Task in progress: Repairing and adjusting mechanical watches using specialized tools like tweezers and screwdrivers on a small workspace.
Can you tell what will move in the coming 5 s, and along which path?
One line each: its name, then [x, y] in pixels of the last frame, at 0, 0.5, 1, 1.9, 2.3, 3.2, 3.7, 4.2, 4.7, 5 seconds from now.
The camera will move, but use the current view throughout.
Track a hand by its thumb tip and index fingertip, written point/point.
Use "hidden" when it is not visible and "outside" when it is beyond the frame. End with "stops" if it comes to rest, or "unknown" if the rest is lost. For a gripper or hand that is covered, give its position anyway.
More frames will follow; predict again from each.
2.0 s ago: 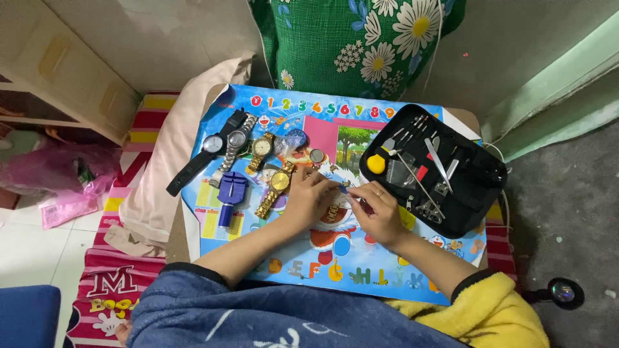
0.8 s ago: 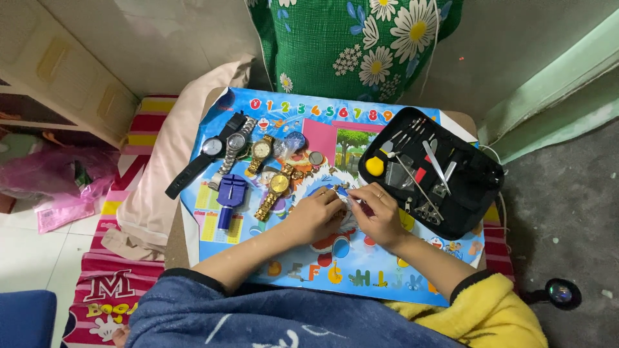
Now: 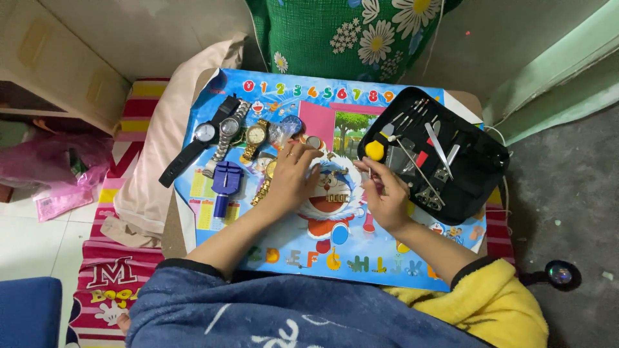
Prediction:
thin metal pin tool: [370, 174] [366, 177] [364, 176] [355, 184] stops
left hand: [318, 164]/[324, 155] [342, 202]/[337, 189] [341, 184]/[339, 184] [341, 187]/[345, 191] [347, 196]/[346, 190] [348, 201]/[346, 196] [349, 204]/[347, 200] [348, 204]/[346, 198] [348, 209]/[348, 204] [348, 206]/[346, 205]
right hand: [366, 176]/[362, 160] [361, 177]/[358, 163] [359, 177]/[357, 164] [354, 185]/[345, 175] [356, 184]/[348, 175] stops

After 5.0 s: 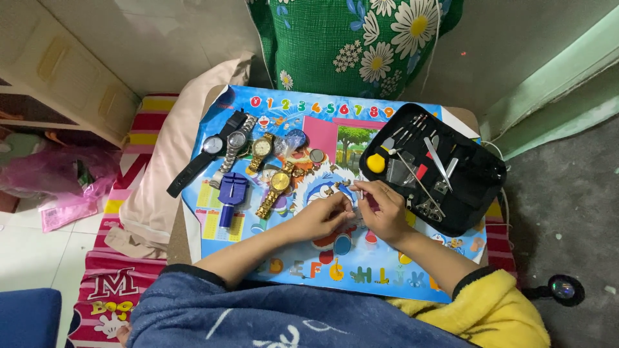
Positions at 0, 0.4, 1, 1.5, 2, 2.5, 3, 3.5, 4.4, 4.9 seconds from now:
thin metal pin tool: [362, 193] [361, 193] [361, 194] [361, 197] [355, 205] [357, 199] [354, 202] stops
left hand: [351, 215]/[349, 214] [352, 217]/[348, 214] [351, 227]/[352, 223] [349, 216]/[353, 212] [346, 212]/[346, 210] [346, 206]/[348, 205] [345, 207]/[346, 203] stops
right hand: [362, 193]/[353, 184] [361, 193]/[352, 184] [360, 193]/[352, 186] [361, 194]/[354, 190] [351, 204]/[346, 202] [359, 197]/[353, 196] [356, 202]/[350, 201] [354, 207]/[349, 207] [355, 202]/[351, 206] [353, 201]/[350, 206]

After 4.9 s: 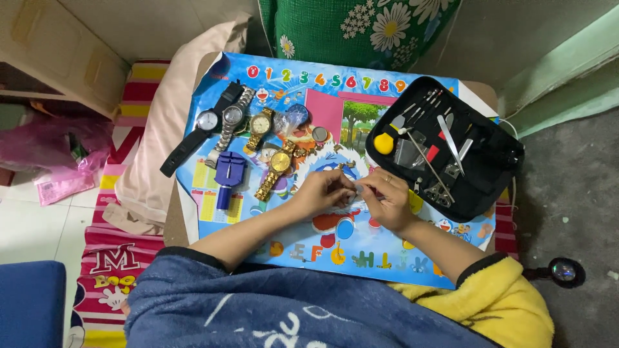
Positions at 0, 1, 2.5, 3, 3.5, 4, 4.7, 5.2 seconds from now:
short gold watch band segment: [349, 190] [349, 179] [347, 188] [345, 188] [345, 183] [345, 178] [319, 156] [320, 151]
left hand: [349, 193]/[351, 190] [347, 177]/[349, 172] [346, 190]/[347, 188] [347, 190]/[346, 189] [347, 189]/[347, 185] [347, 173]/[349, 167] [333, 155]/[333, 150] [333, 150]/[332, 145]
right hand: [359, 183]/[355, 188] [373, 184]/[364, 185] [356, 183]/[352, 189] [357, 184]/[352, 191] [353, 180]/[351, 184] [367, 181]/[360, 187] [329, 227]/[338, 226] [347, 151]/[346, 151]

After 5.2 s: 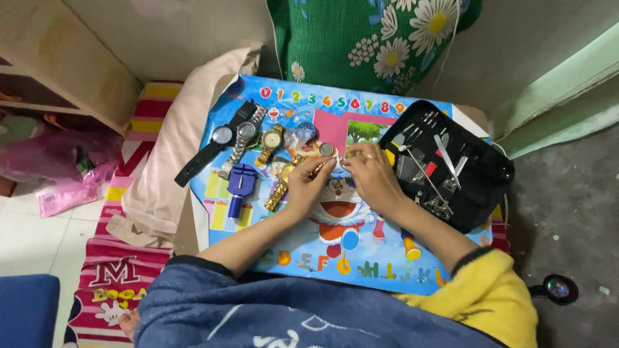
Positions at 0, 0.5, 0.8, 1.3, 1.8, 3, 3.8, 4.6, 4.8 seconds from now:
short gold watch band segment: [324, 164] [344, 183] [345, 182] hidden hidden hidden hidden hidden hidden
left hand: [336, 163]/[335, 159] [347, 185]/[348, 182] [347, 179]/[347, 178] [346, 186]/[343, 184] [348, 187]/[344, 186] [348, 198]/[348, 196] [345, 198]/[352, 195] stops
right hand: [348, 165]/[347, 165] [358, 188]/[354, 188] [372, 188]/[359, 193] [361, 193]/[353, 197] [363, 191]/[354, 195] [357, 193]/[350, 188] [352, 201]/[342, 197] stops

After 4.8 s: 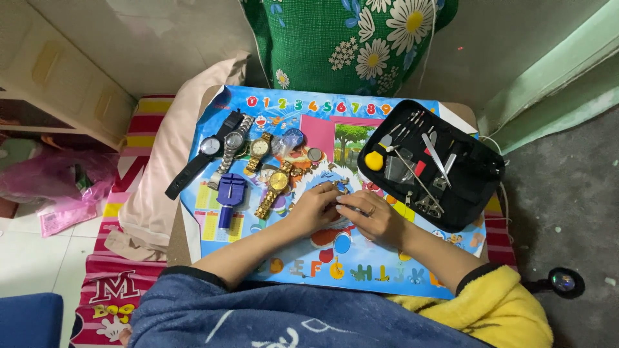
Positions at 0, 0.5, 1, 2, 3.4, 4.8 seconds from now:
left hand: [336, 209]/[341, 205] [334, 206]/[341, 204] [337, 205]/[344, 201] [341, 207]/[346, 192] [342, 205]/[347, 194] [343, 199]/[342, 187]
right hand: [344, 210]/[334, 208] [346, 212]/[335, 208] [346, 210]/[339, 208] [348, 200]/[346, 199] [348, 200]/[347, 199] [346, 196]/[347, 197]

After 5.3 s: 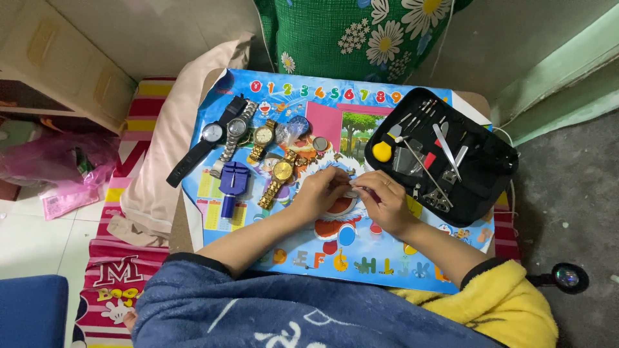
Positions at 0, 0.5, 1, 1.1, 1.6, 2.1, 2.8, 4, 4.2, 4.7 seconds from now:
short gold watch band segment: [344, 182] [345, 181] [345, 181] [345, 180] [345, 186] [342, 174] [336, 157] [321, 162] [319, 160] [328, 162]
thin metal pin tool: [355, 186] [356, 182] [356, 182] [356, 181] [354, 190] [361, 186] [370, 181] hidden hidden hidden
left hand: [347, 190]/[347, 178] [347, 188]/[349, 176] [345, 187]/[349, 176] [346, 187]/[349, 176] [347, 189]/[348, 183] [346, 187]/[346, 182] [337, 170]/[343, 158] [324, 161]/[328, 160] [327, 161]/[330, 159] [333, 167]/[333, 163]
right hand: [354, 184]/[352, 186] [358, 181]/[355, 183] [358, 182]/[355, 183] [358, 182]/[354, 182] [355, 186]/[351, 189] [350, 187]/[351, 188] [371, 180]/[368, 181] [373, 176]/[358, 172] [368, 184]/[361, 182] [361, 194]/[359, 191]

